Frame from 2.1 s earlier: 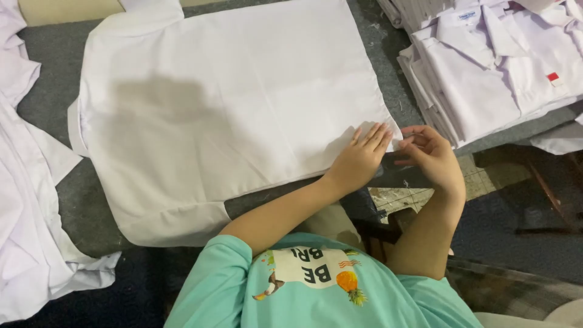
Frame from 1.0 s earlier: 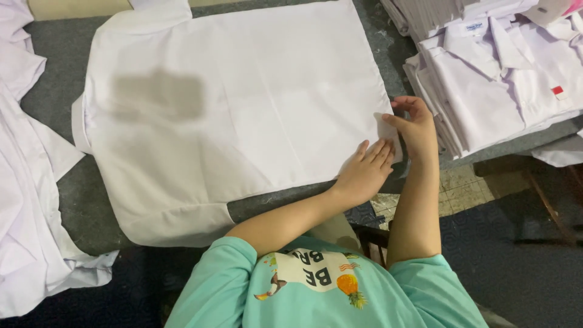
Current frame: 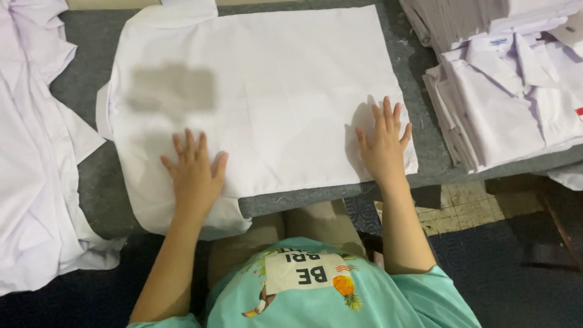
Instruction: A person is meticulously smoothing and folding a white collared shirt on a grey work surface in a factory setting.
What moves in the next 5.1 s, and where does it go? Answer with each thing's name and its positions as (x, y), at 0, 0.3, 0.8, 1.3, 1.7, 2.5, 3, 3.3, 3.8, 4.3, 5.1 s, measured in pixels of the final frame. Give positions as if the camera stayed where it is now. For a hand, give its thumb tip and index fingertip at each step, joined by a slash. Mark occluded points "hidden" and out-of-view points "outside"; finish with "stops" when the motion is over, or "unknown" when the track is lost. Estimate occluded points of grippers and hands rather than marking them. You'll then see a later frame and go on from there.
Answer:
left hand: (225, 156)/(202, 135) (196, 173)/(173, 150) (131, 173)/(97, 163) (117, 167)/(119, 179) (118, 171)/(107, 173) (216, 146)/(196, 133) (293, 63)/(274, 46) (273, 54)/(255, 40) (207, 41)/(185, 34) (175, 36)/(154, 26) (256, 115)/(238, 92)
right hand: (359, 130)/(373, 107) (353, 129)/(369, 113) (366, 125)/(390, 107) (327, 138)/(342, 119) (380, 123)/(395, 110) (390, 78)/(399, 73) (324, 38)/(335, 28) (339, 25)/(352, 13) (342, 23)/(358, 13) (341, 25)/(358, 12) (261, 106)/(279, 82)

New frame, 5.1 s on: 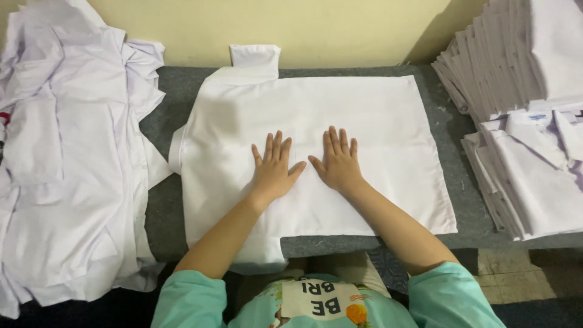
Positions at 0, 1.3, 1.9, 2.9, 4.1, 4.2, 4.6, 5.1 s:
left hand: (305, 163)/(290, 142) (314, 210)/(303, 184) (284, 202)/(275, 182) (228, 193)/(217, 175) (252, 199)/(237, 180) (275, 203)/(262, 180) (269, 202)/(257, 183) (207, 206)/(190, 189)
right hand: (309, 156)/(325, 136) (314, 213)/(323, 189) (358, 205)/(363, 184) (391, 198)/(401, 179) (369, 203)/(386, 176) (335, 211)/(344, 182) (336, 212)/(340, 188) (424, 207)/(440, 191)

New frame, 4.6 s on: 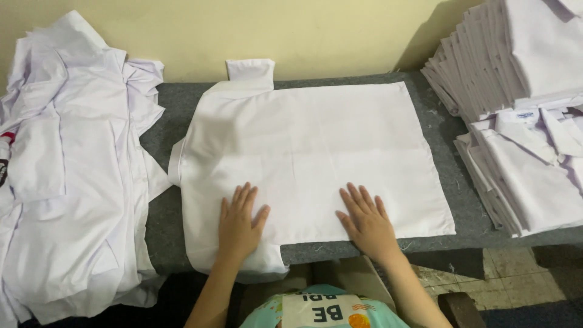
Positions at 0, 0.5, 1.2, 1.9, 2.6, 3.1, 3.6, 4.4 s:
left hand: (269, 209)/(257, 190) (208, 215)/(191, 199) (294, 207)/(284, 184) (227, 210)/(210, 194) (297, 207)/(287, 186) (223, 212)/(206, 193) (224, 212)/(207, 193) (298, 199)/(285, 180)
right hand: (336, 215)/(339, 192) (423, 207)/(437, 191) (328, 207)/(328, 185) (422, 212)/(441, 198) (309, 204)/(312, 183) (397, 203)/(408, 184) (397, 203)/(408, 183) (317, 206)/(321, 178)

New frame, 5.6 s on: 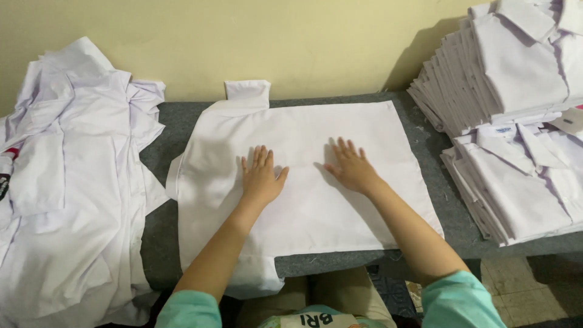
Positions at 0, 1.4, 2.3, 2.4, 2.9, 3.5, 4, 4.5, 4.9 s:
left hand: (286, 168)/(270, 153) (203, 104)/(199, 113) (209, 102)/(194, 104) (220, 107)/(202, 101) (279, 163)/(267, 148) (301, 220)/(281, 191) (248, 228)/(229, 208) (207, 231)/(180, 218) (306, 225)/(294, 204)
right hand: (324, 165)/(334, 146) (380, 94)/(385, 104) (382, 104)/(395, 99) (378, 105)/(398, 85) (326, 167)/(330, 152) (307, 214)/(317, 183) (370, 217)/(377, 200) (397, 224)/(408, 208) (311, 235)/(316, 210)

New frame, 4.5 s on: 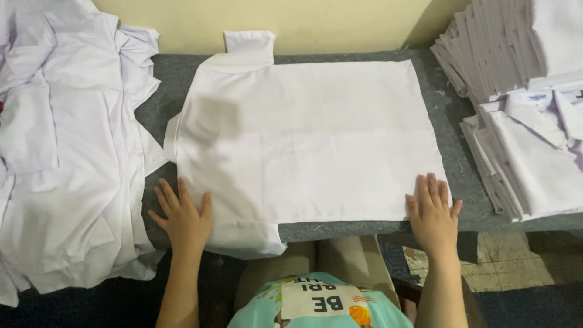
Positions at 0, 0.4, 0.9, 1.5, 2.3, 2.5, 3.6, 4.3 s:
left hand: (208, 195)/(179, 181) (312, 193)/(300, 170) (213, 192)/(193, 177) (295, 183)/(280, 164) (237, 182)/(212, 166) (311, 195)/(297, 170) (264, 199)/(258, 176) (232, 199)/(219, 179)
right hand: (407, 195)/(420, 178) (316, 203)/(322, 178) (408, 197)/(422, 180) (326, 196)/(339, 172) (417, 190)/(436, 168) (323, 198)/(330, 169) (362, 190)/(376, 169) (381, 190)/(398, 173)

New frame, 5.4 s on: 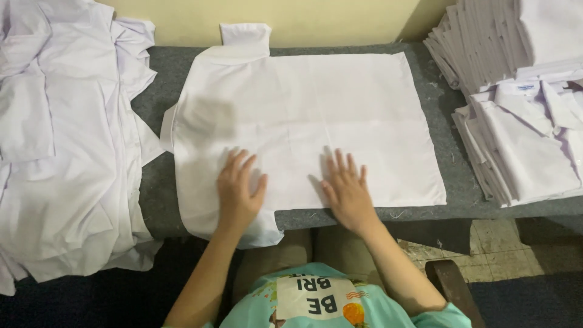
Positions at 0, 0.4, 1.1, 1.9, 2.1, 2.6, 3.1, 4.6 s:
left hand: (260, 176)/(252, 157) (222, 177)/(207, 161) (282, 135)/(269, 117) (289, 97)/(274, 83) (258, 78)/(247, 68) (218, 67)/(205, 61) (201, 64)/(197, 65) (180, 235)/(192, 202)
right hand: (325, 179)/(331, 156) (394, 163)/(400, 149) (324, 137)/(321, 122) (337, 86)/(348, 78) (368, 72)/(373, 63) (396, 55)/(403, 56) (404, 58)/(408, 59) (397, 194)/(396, 172)

